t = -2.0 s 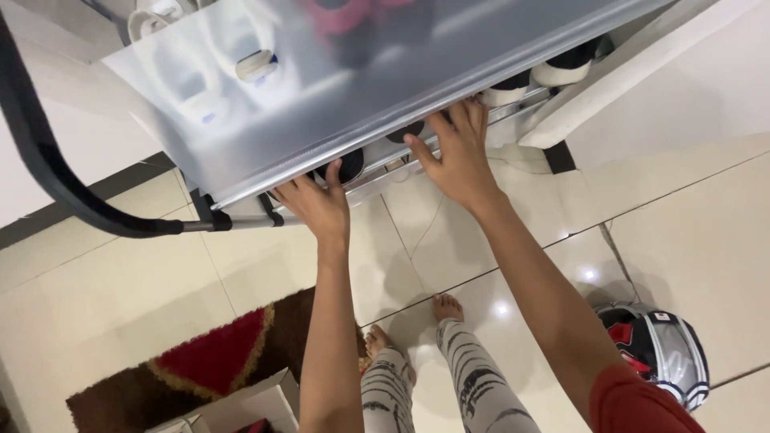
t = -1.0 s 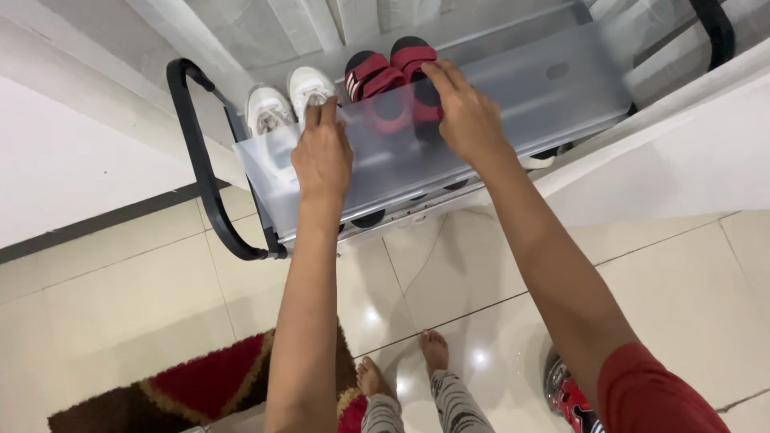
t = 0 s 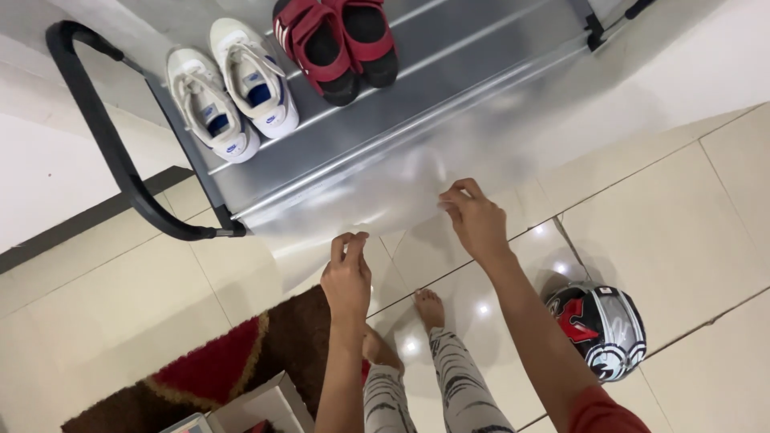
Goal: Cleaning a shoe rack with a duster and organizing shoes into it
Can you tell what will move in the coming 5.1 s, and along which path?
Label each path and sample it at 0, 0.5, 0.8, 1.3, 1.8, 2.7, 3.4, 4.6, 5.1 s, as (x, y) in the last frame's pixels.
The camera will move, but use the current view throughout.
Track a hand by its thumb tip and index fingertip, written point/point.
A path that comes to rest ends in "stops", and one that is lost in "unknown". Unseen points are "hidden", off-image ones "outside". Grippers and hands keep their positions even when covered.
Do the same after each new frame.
translucent cover flap with handle holes: (439, 168) (437, 147) (423, 146) (410, 138) (410, 138) (410, 138) (410, 138) (417, 145) (392, 141)
second translucent cover flap with handle holes: hidden hidden hidden (405, 165) (405, 165) (399, 170) (433, 179) (431, 153) (431, 153)
left hand: (357, 249)/(363, 237) (350, 217)/(340, 178) (357, 211)/(337, 174) (354, 203)/(336, 188) (353, 214)/(336, 204) (364, 213)/(351, 204) (361, 217)/(351, 222) (319, 185)/(329, 186) (385, 232)/(396, 219)
right hand: (445, 204)/(444, 201) (430, 194)/(420, 162) (429, 169)/(429, 127) (427, 209)/(424, 183) (418, 206)/(414, 189) (410, 185)/(411, 149) (457, 198)/(471, 173) (416, 203)/(418, 172) (407, 165)/(419, 129)

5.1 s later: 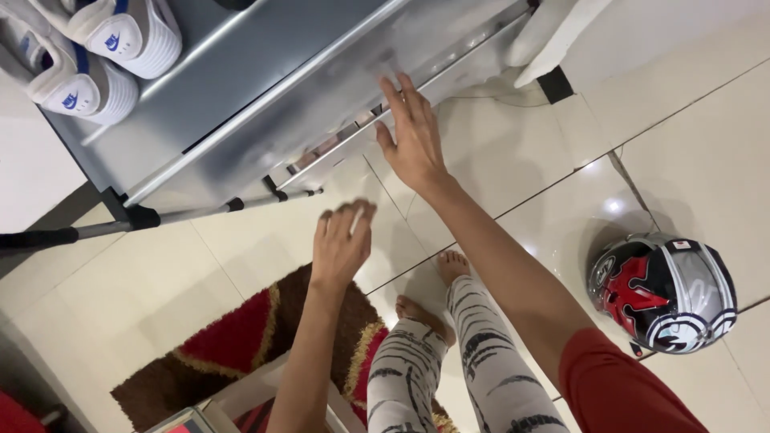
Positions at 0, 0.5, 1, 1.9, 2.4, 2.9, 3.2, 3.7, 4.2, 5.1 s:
second translucent cover flap with handle holes: (403, 106) (403, 106) (394, 107) (428, 143) (340, 105) (332, 100) (338, 107) (373, 135) (375, 131) (383, 116)
left hand: (361, 221)/(369, 204) (320, 157)/(315, 132) (329, 188)/(322, 176) (311, 165)/(308, 160) (274, 162)/(278, 162) (266, 149)/(280, 153) (280, 154)/(282, 149) (309, 164)/(304, 159) (308, 167)/(302, 159) (433, 297)/(435, 286)
right hand: (380, 130)/(385, 79) (381, 121)/(372, 69) (376, 155)/(376, 151) (352, 128)/(359, 105) (373, 88)/(375, 63) (367, 70)/(372, 71) (367, 93)/(364, 84) (345, 124)/(342, 109) (352, 132)/(344, 117) (482, 311)/(494, 294)

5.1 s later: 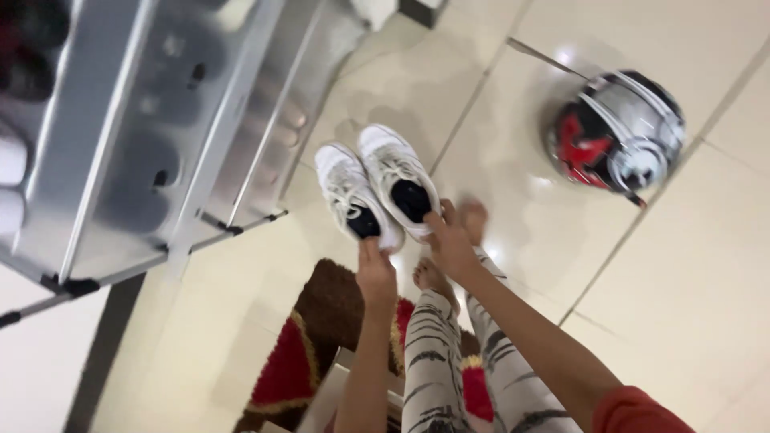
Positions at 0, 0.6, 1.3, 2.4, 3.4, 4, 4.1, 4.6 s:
white sneaker with black insole (left shoe): (353, 198) (596, 243) outside outside outside hidden hidden hidden
white sneaker with black insole (right shoe): (399, 180) (650, 270) outside outside outside hidden hidden hidden
left hand: (383, 249)/(378, 239) (570, 287)/(573, 270) (697, 229)/(711, 227) (768, 249)/(769, 239) (574, 308)/(566, 297) outside outside outside
right hand: (430, 236)/(426, 217) (606, 311)/(629, 295) (742, 269)/(765, 272) (759, 290)/(757, 299) outside/(753, 336) (458, 417)/(435, 399) outside/(389, 428) outside

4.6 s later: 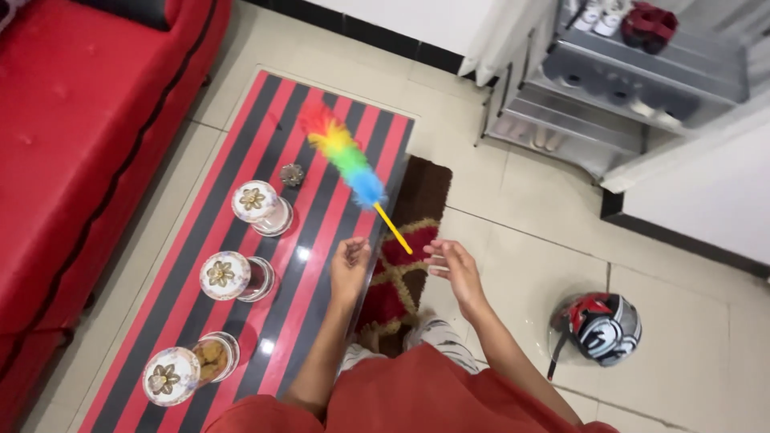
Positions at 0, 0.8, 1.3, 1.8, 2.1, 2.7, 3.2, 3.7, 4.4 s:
rainbow feather duster: (351, 166) (350, 157) (350, 161) (354, 151) (361, 126) (430, 121) (580, 169) (644, 182) (635, 136)
left hand: (366, 245)/(363, 240) (346, 197)/(344, 198) (347, 200)/(347, 202) (357, 198)/(356, 200) (359, 198)/(358, 200) (385, 208)/(384, 205) (488, 213)/(486, 211) (540, 198)/(538, 194) (570, 148)/(569, 149)
right hand: (449, 242)/(432, 243) (374, 207)/(374, 206) (382, 228)/(379, 227) (385, 223)/(385, 223) (399, 198)/(397, 197) (447, 212)/(456, 200) (548, 266)/(562, 259) (601, 259)/(611, 255) (608, 201)/(608, 200)

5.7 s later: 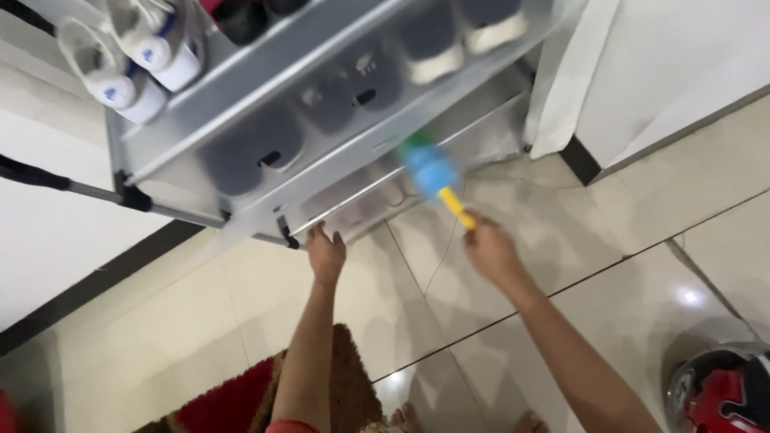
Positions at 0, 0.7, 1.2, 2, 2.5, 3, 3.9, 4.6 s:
rainbow feather duster: (417, 147) (434, 148) (477, 145) (481, 140) (457, 185) (535, 89) (484, 116) (346, 228)
translucent plastic shelf liner: (397, 162) (397, 162) (397, 162) (408, 130) (397, 89) (400, 92) (417, 198) (431, 250)
left hand: (337, 231)/(320, 219) (346, 210)/(337, 193) (357, 204)/(351, 189) (337, 205)/(341, 171) (297, 143)/(300, 128) (320, 165)/(327, 144) (378, 332)/(386, 320) (410, 334)/(425, 323)
right hand: (469, 233)/(465, 210) (476, 234)/(476, 213) (521, 244)/(523, 223) (543, 237)/(547, 221) (570, 227)/(571, 212) (589, 150)/(595, 139) (535, 164)/(530, 146) (436, 238)/(416, 225)

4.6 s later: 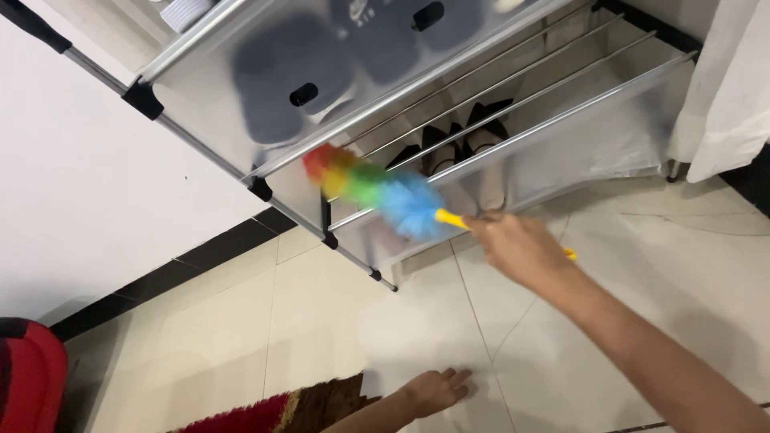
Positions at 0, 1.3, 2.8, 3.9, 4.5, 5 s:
rainbow feather duster: (379, 192) (584, 262) (594, 256) stops
translucent plastic shelf liner: (493, 295) (445, 313) (517, 155) (509, 148) (499, 137) (507, 135)
left hand: (446, 394)/(469, 386) (399, 329)/(430, 303) (408, 253)/(429, 236) (408, 231)/(416, 220) (397, 205)/(416, 192) (386, 220)/(422, 206)
right hand: (492, 237)/(468, 217) (716, 338)/(711, 319) (701, 87)/(722, 60) (566, 157)/(601, 139) (567, 155)/(586, 150) (561, 157)/(573, 152)

